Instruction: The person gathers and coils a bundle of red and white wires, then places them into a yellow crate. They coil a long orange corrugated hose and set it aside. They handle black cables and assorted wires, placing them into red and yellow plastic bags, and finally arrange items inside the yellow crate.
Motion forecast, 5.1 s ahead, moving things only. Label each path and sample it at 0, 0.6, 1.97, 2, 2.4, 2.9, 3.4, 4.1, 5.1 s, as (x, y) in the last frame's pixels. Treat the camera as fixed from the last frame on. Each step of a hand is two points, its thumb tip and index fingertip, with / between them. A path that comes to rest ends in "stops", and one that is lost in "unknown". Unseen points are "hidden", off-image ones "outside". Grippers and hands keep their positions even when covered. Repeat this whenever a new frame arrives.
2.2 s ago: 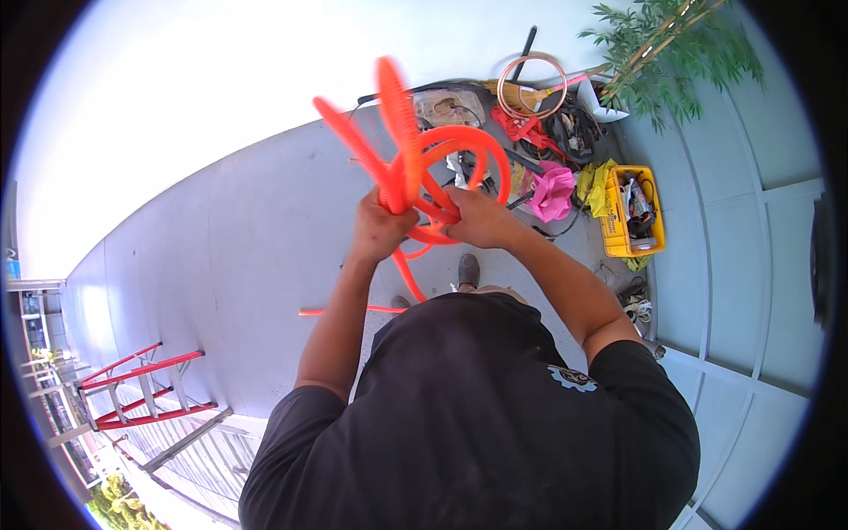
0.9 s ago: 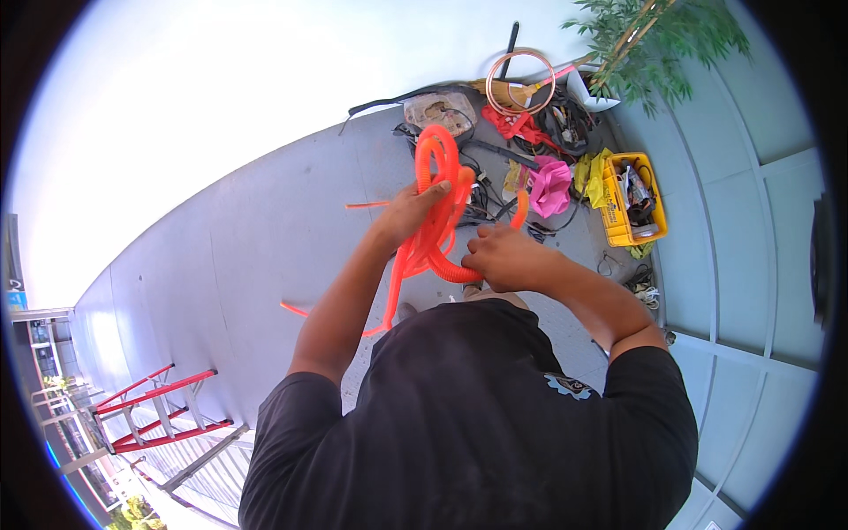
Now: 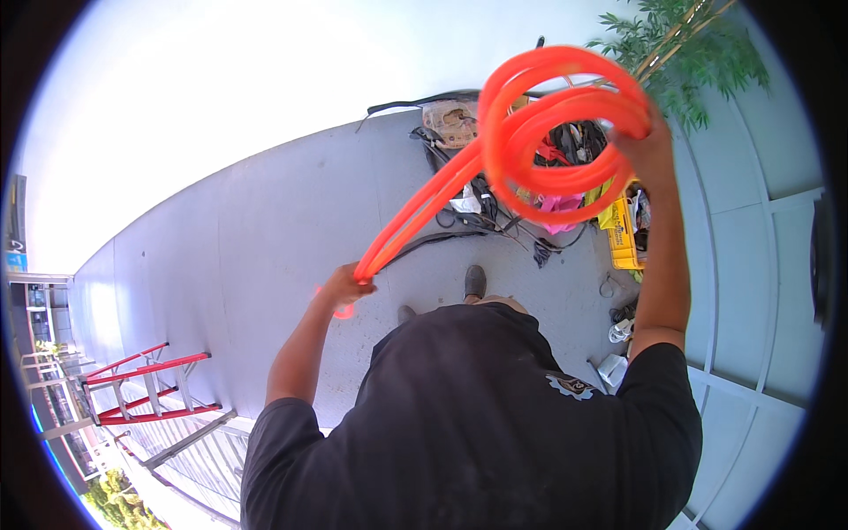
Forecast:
orange corrugated hose: (550, 139) (648, 102) (433, 157) (436, 156) (441, 151) (443, 150) (451, 169) (427, 142) (450, 58)
left hand: (372, 290)/(371, 273) (289, 297)/(283, 295) (240, 128)/(240, 143) (241, 127)/(240, 144) (241, 127)/(242, 150) (343, 135)/(329, 150) (426, 163)/(407, 152) (468, 238)/(458, 202) (377, 180)/(383, 182)
right hand: (615, 131)/(625, 99) (700, 136)/(713, 132) (479, 179)/(495, 156) (481, 178)/(498, 156) (481, 179)/(502, 166) (474, 172)/(495, 160) (471, 204)/(476, 187) (463, 173)/(465, 159) (449, 94)/(478, 81)

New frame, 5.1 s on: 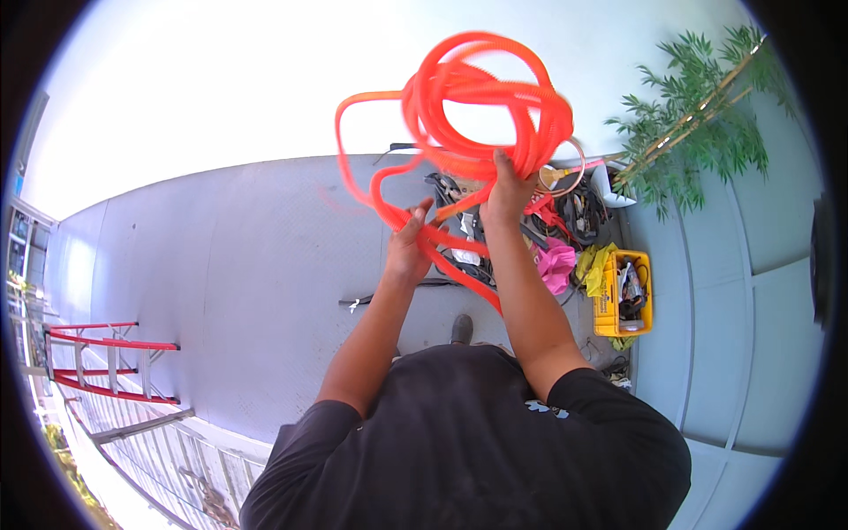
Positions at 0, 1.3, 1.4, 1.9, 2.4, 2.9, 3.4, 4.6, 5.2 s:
orange corrugated hose: (480, 113) (361, 211) (360, 193) stops
bundle of black foam-insulated pipes with white tape: (466, 245) (466, 245) (466, 245) (466, 245) (466, 245) (466, 245) (453, 252) (380, 185) (380, 185)
left hand: (414, 214)/(418, 217) (335, 194)/(311, 197) (329, 194)/(298, 198) (385, 321)/(375, 326) (383, 275)/(374, 265) (370, 271)/(363, 259) (383, 274)/(373, 265) (380, 271)/(374, 270) (383, 255)/(375, 251)
right hand: (499, 151)/(523, 144) (392, 212)/(379, 243) (395, 215)/(388, 234) (582, 382)/(579, 387) (479, 335)/(486, 336) (500, 296)/(503, 313) (482, 295)/(482, 297) (386, 224)/(383, 230) (525, 321)/(529, 328)

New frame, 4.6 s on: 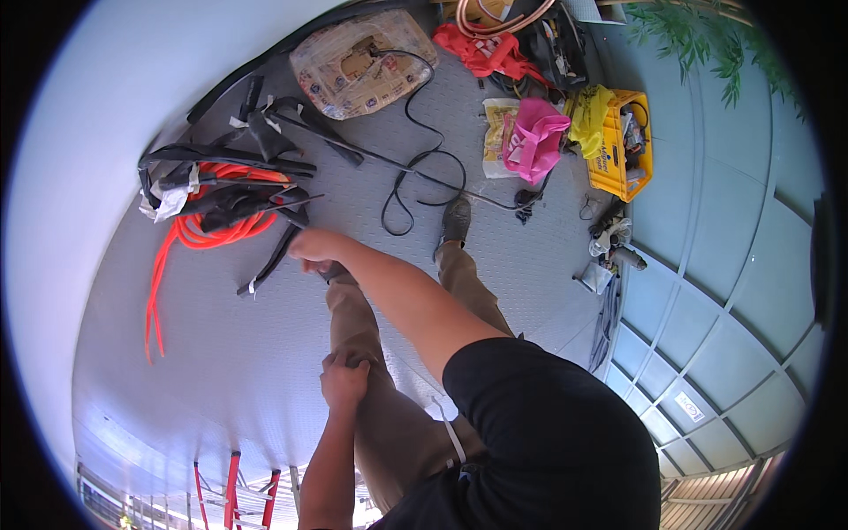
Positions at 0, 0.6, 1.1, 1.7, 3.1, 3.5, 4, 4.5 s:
long thin dark bent pipe: (457, 188) (457, 188) (503, 215) (667, 218) (61, 231) (72, 222) stops
long black foam insulation tube: (272, 56) (272, 56) (272, 56) (272, 56) (272, 56) (272, 56) (272, 56) (299, 44)
left hand: (365, 364)/(350, 353) (356, 356)/(336, 347) (362, 348)/(342, 341) (388, 328)/(366, 316) (126, 279)/(131, 273) (301, 315)/(303, 310) (250, 331)/(248, 328) (389, 326)/(361, 331)
right hand: (294, 254)/(297, 262) (517, 209)/(521, 210) (553, 181)/(542, 194) (666, 196)/(655, 205) (618, 359)/(622, 343) (561, 370)/(562, 349) (549, 200)/(546, 195) (373, 23)/outside

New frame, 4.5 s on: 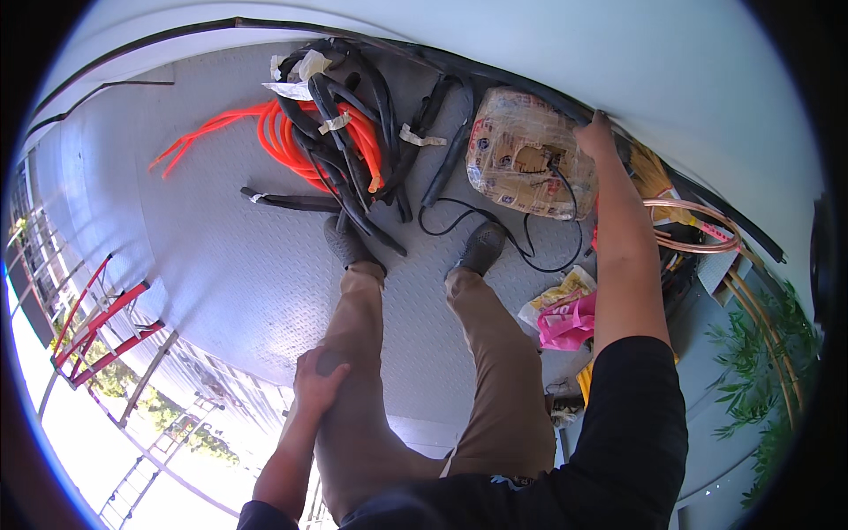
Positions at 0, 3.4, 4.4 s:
long black foam insulation tube: (510, 79) (460, 63) (460, 63)

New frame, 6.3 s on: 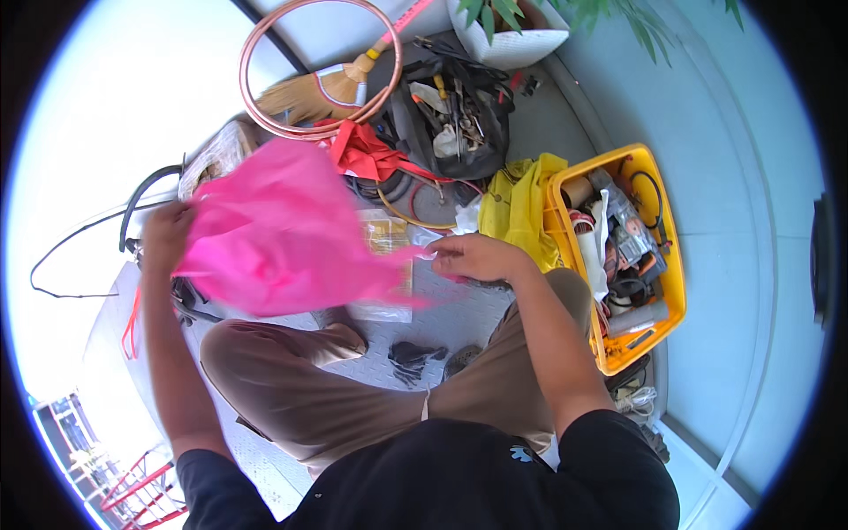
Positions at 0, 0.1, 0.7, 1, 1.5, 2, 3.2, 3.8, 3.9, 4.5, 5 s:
pink tote bag: (278, 232) (264, 238) (272, 254) (260, 258) (261, 286) stops
coiled black hose with brass fittings: hidden (475, 278) (476, 257) (438, 251) (404, 208) (351, 223) (340, 310) (359, 321) stops
red tote bag: (360, 152) (360, 152) (360, 152) (360, 152) (360, 152) (360, 152) (360, 152) (301, 174) (288, 196) (343, 261) (345, 250)
left hand: (232, 200)/(233, 193) (180, 218)/(180, 207) (256, 245)/(257, 238) (260, 237)/(262, 231) (327, 245)/(324, 188) (299, 217)/(309, 204) (326, 342)/(325, 335) (284, 258)/(260, 224) (254, 207)/(234, 190) (280, 289)/(267, 281) (264, 256)/(268, 245)
right hand: (448, 256)/(443, 242) (441, 261)/(438, 249) (465, 282)/(483, 268) (417, 274)/(431, 272) (468, 195)/(445, 194) (445, 211)/(440, 194) (422, 140)/(419, 119) (293, 127)/(288, 124) (250, 155)/(248, 153) (434, 253)/(426, 226) (436, 235)/(429, 229)

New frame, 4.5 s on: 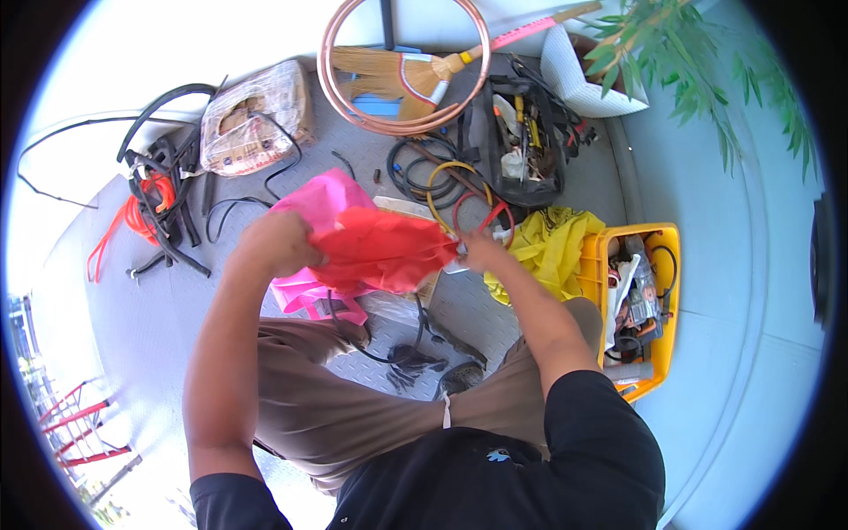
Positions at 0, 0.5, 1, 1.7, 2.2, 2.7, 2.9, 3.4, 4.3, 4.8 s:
red tote bag: (382, 249) (405, 242) (419, 180) (338, 224) (349, 202) (376, 228) (380, 232) stops
coiled thin red hose: (482, 217) hidden hidden hidden (488, 226) (475, 214) (559, 199) (483, 217) (575, 162) (515, 249)
coiled thin yellow hose: (457, 193) (457, 193) (457, 193) (457, 193) (457, 193) (457, 193) (457, 193) (457, 193) (523, 165) (487, 216)
crumpled white wrapper: (468, 252) (468, 252) (468, 252) (468, 252) (468, 252) (468, 252) (468, 252) (483, 217) (518, 211) (512, 239)
left hand: (319, 263)/(301, 249) (310, 220)/(316, 208) (299, 116)/(321, 106) (260, 133)/(253, 161) (299, 155)/(279, 185) (336, 224)/(319, 227) (342, 247)/(312, 244) (334, 256)/(310, 257) (345, 248)/(328, 238) (342, 231)/(319, 229)
right hand: (463, 265)/(461, 236) (496, 253)/(487, 244) (528, 296)/(528, 273) (462, 348)/(452, 324) (494, 252)/(498, 263) (505, 216)/(507, 207) (597, 202)/(599, 189) (504, 236)/(507, 235) (558, 188)/(566, 205) (550, 261)/(546, 249)

